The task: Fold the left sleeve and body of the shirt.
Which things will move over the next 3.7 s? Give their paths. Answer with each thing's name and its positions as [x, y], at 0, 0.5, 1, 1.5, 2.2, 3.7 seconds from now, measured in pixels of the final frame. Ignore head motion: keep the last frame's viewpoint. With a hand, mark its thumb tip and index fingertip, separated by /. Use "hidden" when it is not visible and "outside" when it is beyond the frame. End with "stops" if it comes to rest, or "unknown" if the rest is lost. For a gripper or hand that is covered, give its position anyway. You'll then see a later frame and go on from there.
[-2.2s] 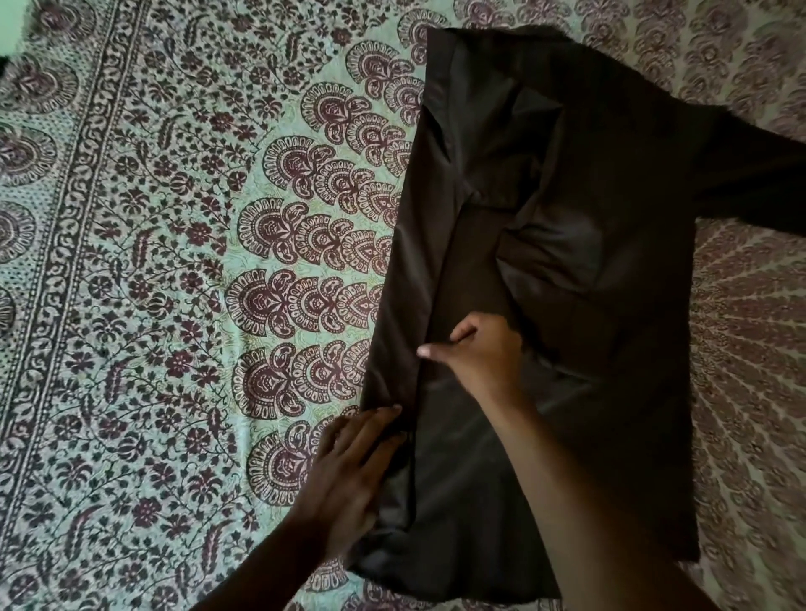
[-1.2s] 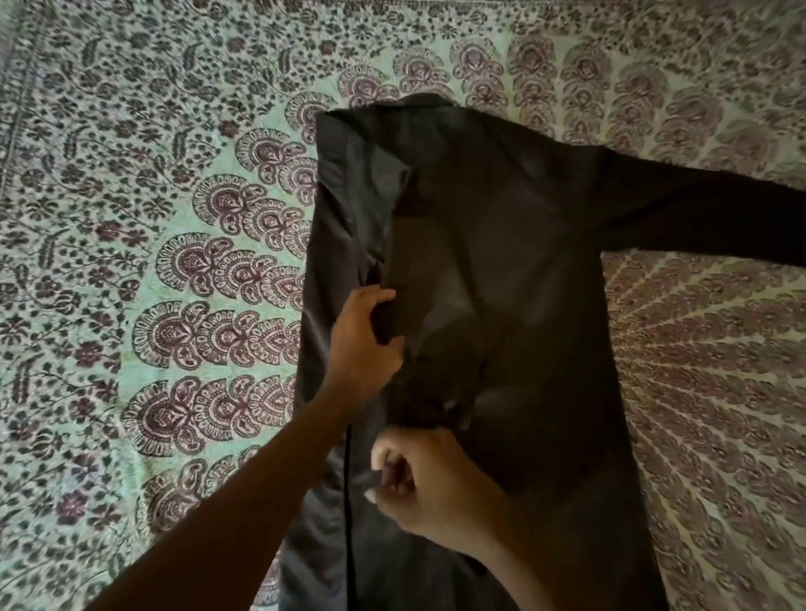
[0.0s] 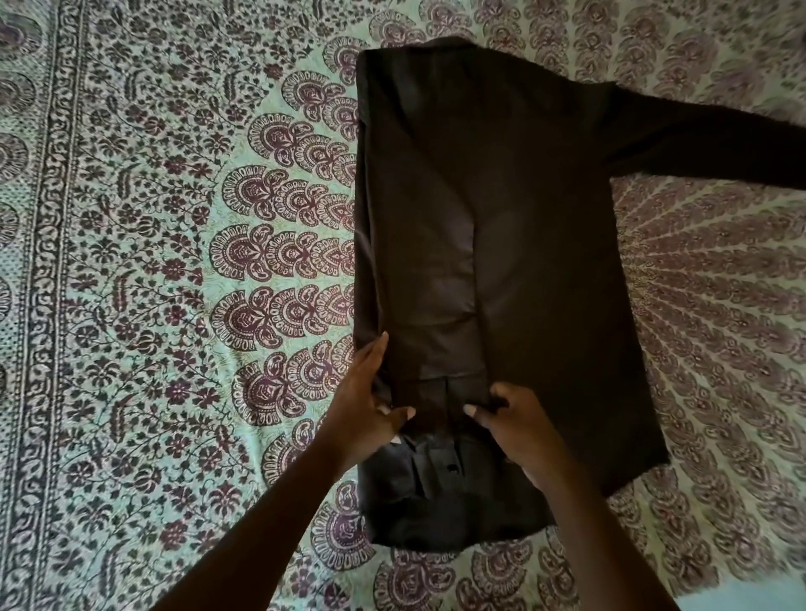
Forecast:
dark brown long-sleeved shirt: [485, 265] [485, 262] [483, 257] [486, 244] [484, 227] [491, 246]
left hand: [411, 414]/[384, 333] [390, 409]/[389, 350] [390, 241]/[376, 212] [390, 88]/[390, 75] [383, 85]/[379, 72] [414, 378]/[408, 318]
right hand: [463, 408]/[469, 411] [456, 431]/[474, 427] [454, 253]/[479, 262] [458, 193]/[459, 191] [469, 190]/[474, 189] [437, 367]/[444, 346]

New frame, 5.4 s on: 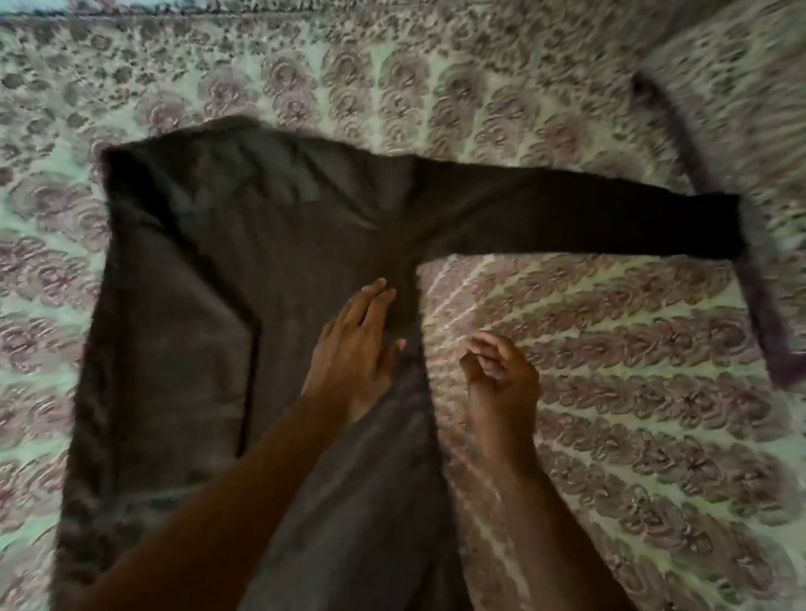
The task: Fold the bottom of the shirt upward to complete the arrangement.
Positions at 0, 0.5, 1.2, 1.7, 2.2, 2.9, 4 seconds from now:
dark brown long-sleeved shirt: [264, 397] [317, 340] [319, 337] [264, 393] [218, 397] [240, 377] [266, 368]
left hand: [401, 340]/[390, 286] [514, 331]/[502, 240] [509, 322]/[504, 238] [344, 252]/[334, 222] outside/[31, 185] outside [317, 205]/[301, 167]
right hand: [465, 354]/[471, 335] [657, 242]/[682, 242] [590, 230]/[593, 230] [388, 313]/[395, 281] [309, 275]/[314, 253] [188, 303]/[197, 290] [371, 313]/[376, 302]

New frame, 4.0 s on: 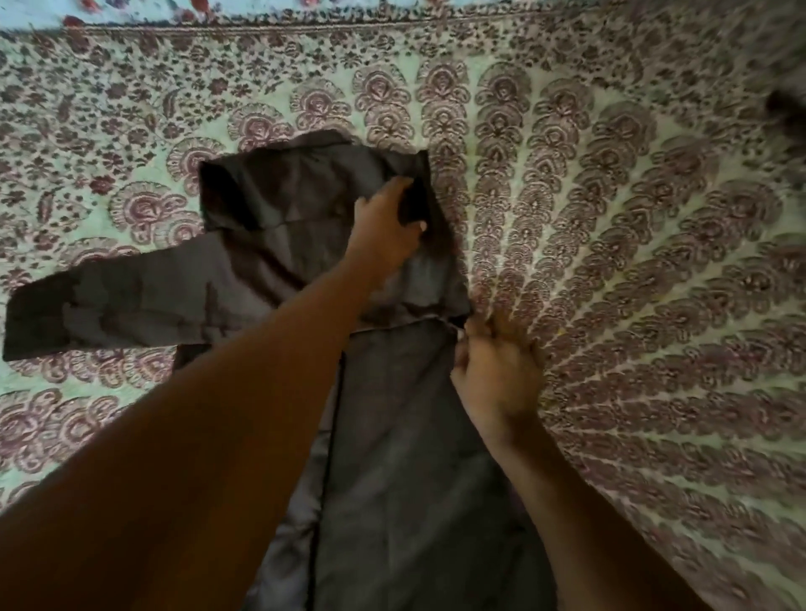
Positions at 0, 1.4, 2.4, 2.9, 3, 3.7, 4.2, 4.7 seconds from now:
dark brown long-sleeved shirt: [353, 397] [336, 429] [314, 492] [322, 501] [324, 500] [322, 493] [317, 503] [318, 488]
left hand: [419, 225]/[404, 183] [454, 453]/[441, 425] outside outside outside outside/[458, 536] [433, 588]/[426, 509] [442, 594]/[450, 521]
right hand: [472, 349]/[476, 336] outside/[474, 575] outside outside outside outside [494, 584]/[499, 544] outside

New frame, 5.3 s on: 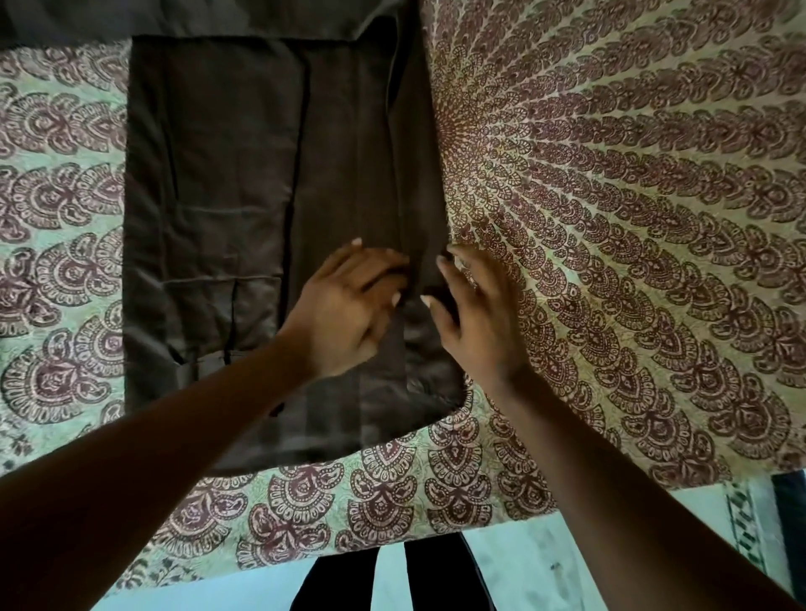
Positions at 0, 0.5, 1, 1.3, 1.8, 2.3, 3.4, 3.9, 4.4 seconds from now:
dark brown long-sleeved shirt: [287, 139] [287, 129] [291, 126] [287, 129] [287, 133] [273, 110] [240, 48] [262, 74] [297, 113]
left hand: [391, 296]/[402, 278] [430, 349]/[434, 280] [422, 284]/[378, 197] [420, 298]/[396, 187] [419, 299]/[395, 189] [320, 171]/[299, 108] outside [330, 169]/[340, 146] [337, 291]/[324, 269]
right hand: [434, 290]/[449, 262] [441, 404]/[446, 370] [430, 209]/[418, 195] [413, 128]/[418, 102] [402, 123]/[398, 86] [331, 84]/[327, 71] outside outside [415, 148]/[414, 145]

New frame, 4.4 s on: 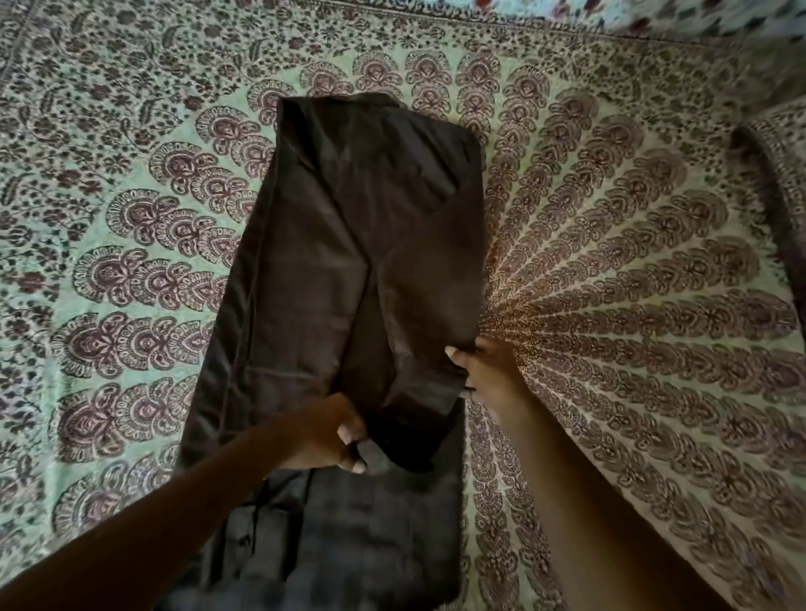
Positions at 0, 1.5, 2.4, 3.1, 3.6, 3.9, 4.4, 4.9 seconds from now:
dark brown long-sleeved shirt: [359, 321] [346, 321] [360, 292] [363, 269] stops
left hand: [364, 473]/[358, 459] [351, 498]/[351, 464] [401, 256]/[393, 238] [388, 258]/[393, 244] [385, 253]/[390, 247] [380, 253]/[393, 247] [387, 253]/[393, 247] [380, 255]/[393, 250]
right hand: [445, 350]/[445, 348] [422, 361]/[435, 361] [431, 225]/[455, 194] [451, 154]/[452, 164] [462, 155]/[458, 148] [454, 139]/[456, 139] [440, 154]/[444, 157] [435, 134]/[430, 135]

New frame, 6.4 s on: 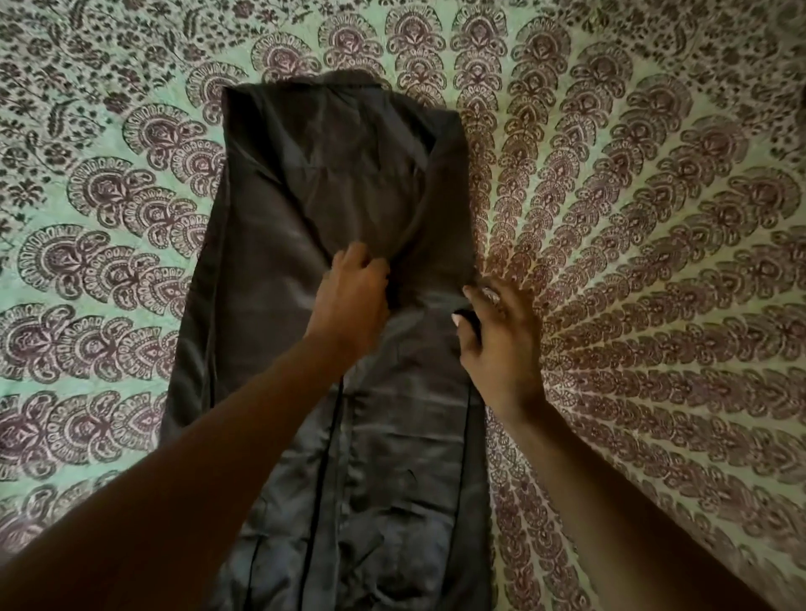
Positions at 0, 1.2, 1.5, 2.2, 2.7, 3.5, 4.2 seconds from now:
dark brown long-sleeved shirt: [340, 334] [330, 416] [333, 422] [318, 440] [309, 450] [309, 442] [307, 431]
left hand: [376, 286]/[381, 279] [380, 562]/[368, 526] outside/[353, 540] outside/[275, 597] outside/[290, 602] outside outside
right hand: [461, 315]/[470, 292] [434, 561]/[455, 528] [446, 576]/[462, 531] outside/[456, 586] outside/[451, 585] outside outside

